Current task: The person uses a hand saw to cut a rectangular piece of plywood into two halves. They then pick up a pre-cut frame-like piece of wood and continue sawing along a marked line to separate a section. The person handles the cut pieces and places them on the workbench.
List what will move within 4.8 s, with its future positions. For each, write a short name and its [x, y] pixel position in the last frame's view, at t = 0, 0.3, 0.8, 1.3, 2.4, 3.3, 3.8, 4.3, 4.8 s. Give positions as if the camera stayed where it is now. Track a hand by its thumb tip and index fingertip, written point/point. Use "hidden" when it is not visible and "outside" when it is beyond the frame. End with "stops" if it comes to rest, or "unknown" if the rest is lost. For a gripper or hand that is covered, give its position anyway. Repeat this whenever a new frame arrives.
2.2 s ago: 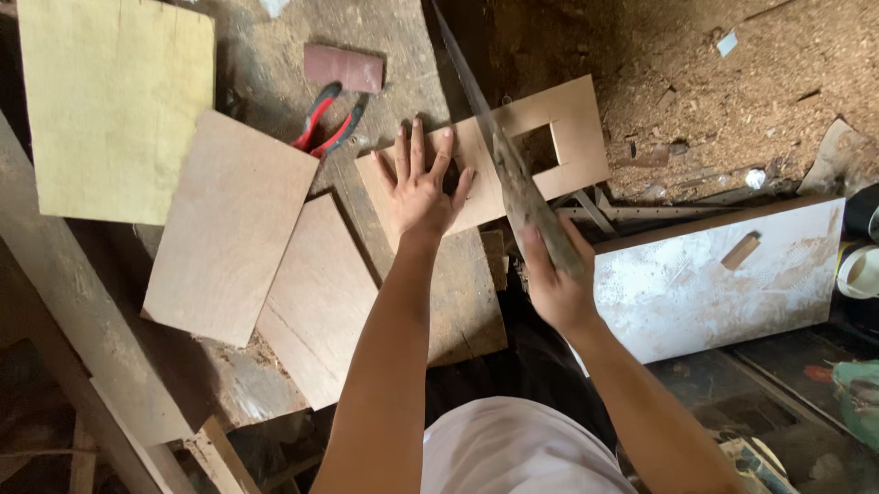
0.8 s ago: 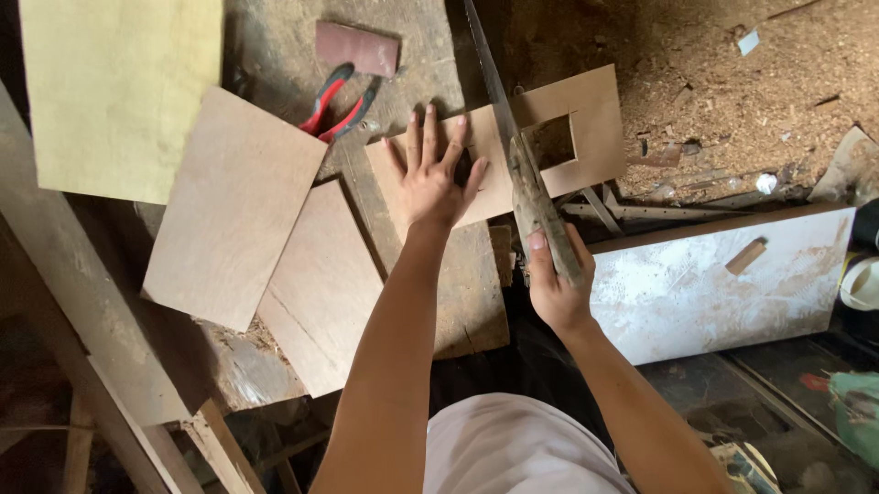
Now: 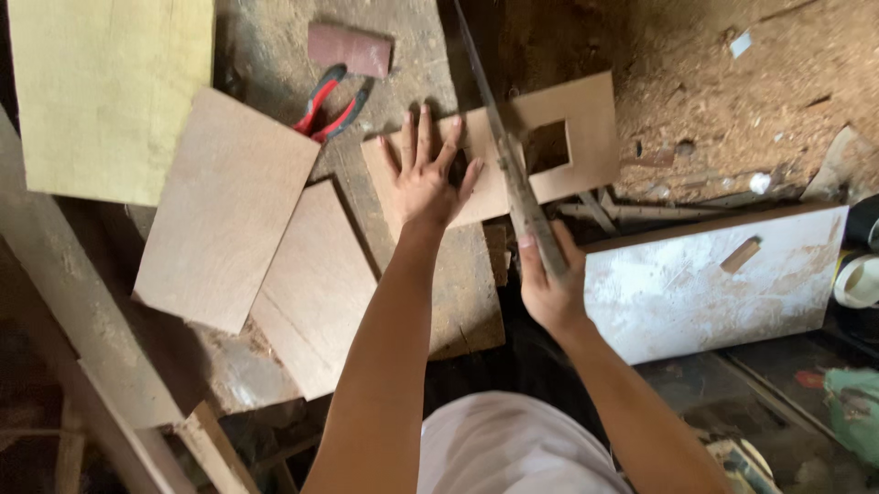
hand saw with wooden handle: [505, 151] [503, 147] [522, 145] [510, 158] [509, 171] [515, 182] [512, 187] [509, 165] [525, 192]
right hand: [521, 234]/[519, 242] [513, 230]/[509, 229] [539, 233]/[530, 233] [528, 251]/[524, 254] [529, 262]/[526, 267] [531, 266]/[530, 258] [522, 279]/[519, 283] [520, 241]/[523, 244] [541, 277]/[539, 271]

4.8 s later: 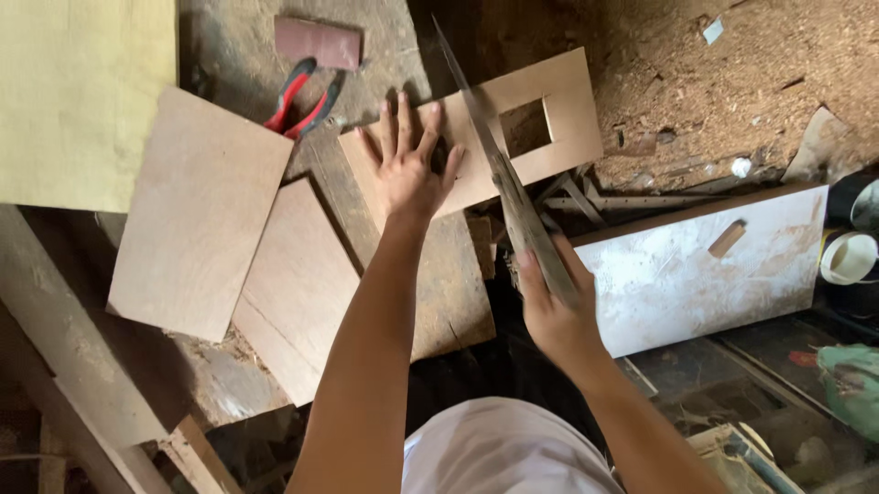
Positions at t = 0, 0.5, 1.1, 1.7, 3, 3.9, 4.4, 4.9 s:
hand saw with wooden handle: [500, 167] [499, 161] [498, 135] [509, 178] [513, 205] [528, 220] [500, 147] [506, 140]
plywood strip with square cutouts: [472, 141] [475, 138] [481, 143] [479, 138] [483, 137] [484, 134] stops
right hand: [522, 253]/[520, 248] [512, 250]/[506, 242] [515, 221]/[514, 227] [530, 278]/[529, 285] [536, 310]/[539, 309] [563, 338]/[562, 340] [502, 230]/[505, 234] [528, 212]/[522, 185]

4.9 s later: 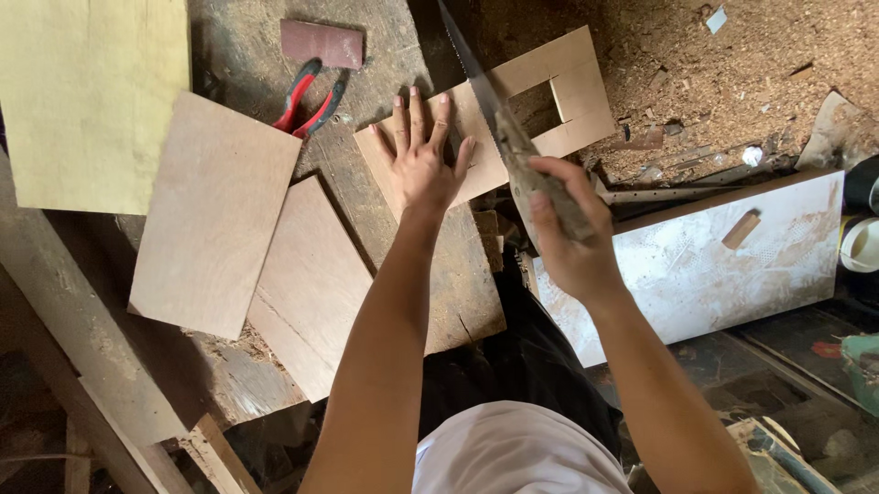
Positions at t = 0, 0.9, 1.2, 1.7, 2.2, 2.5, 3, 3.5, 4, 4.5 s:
hand saw with wooden handle: [504, 129] [527, 209] [498, 146] [501, 156] [531, 231] [494, 158] [527, 227] [551, 214] [494, 119] [504, 165]
plywood strip with square cutouts: [485, 126] [488, 160] [489, 160] [489, 163] [488, 160] [490, 163] [489, 153] stops
left hand: [474, 141]/[449, 95] [480, 168]/[456, 126] [473, 167]/[455, 128] [474, 167]/[457, 129] [476, 168]/[457, 127] [474, 170]/[455, 131] [472, 167]/[450, 128] [486, 197]/[447, 127] [484, 194]/[459, 134] [484, 195]/[460, 136]
right hand: [528, 198]/[522, 173] [560, 306]/[557, 264] [510, 208]/[504, 180] [510, 213]/[501, 187] [569, 339]/[564, 295] [501, 230]/[496, 196] [562, 327]/[558, 285] [586, 324]/[602, 266] [511, 181]/[516, 148] [525, 235]/[535, 205]

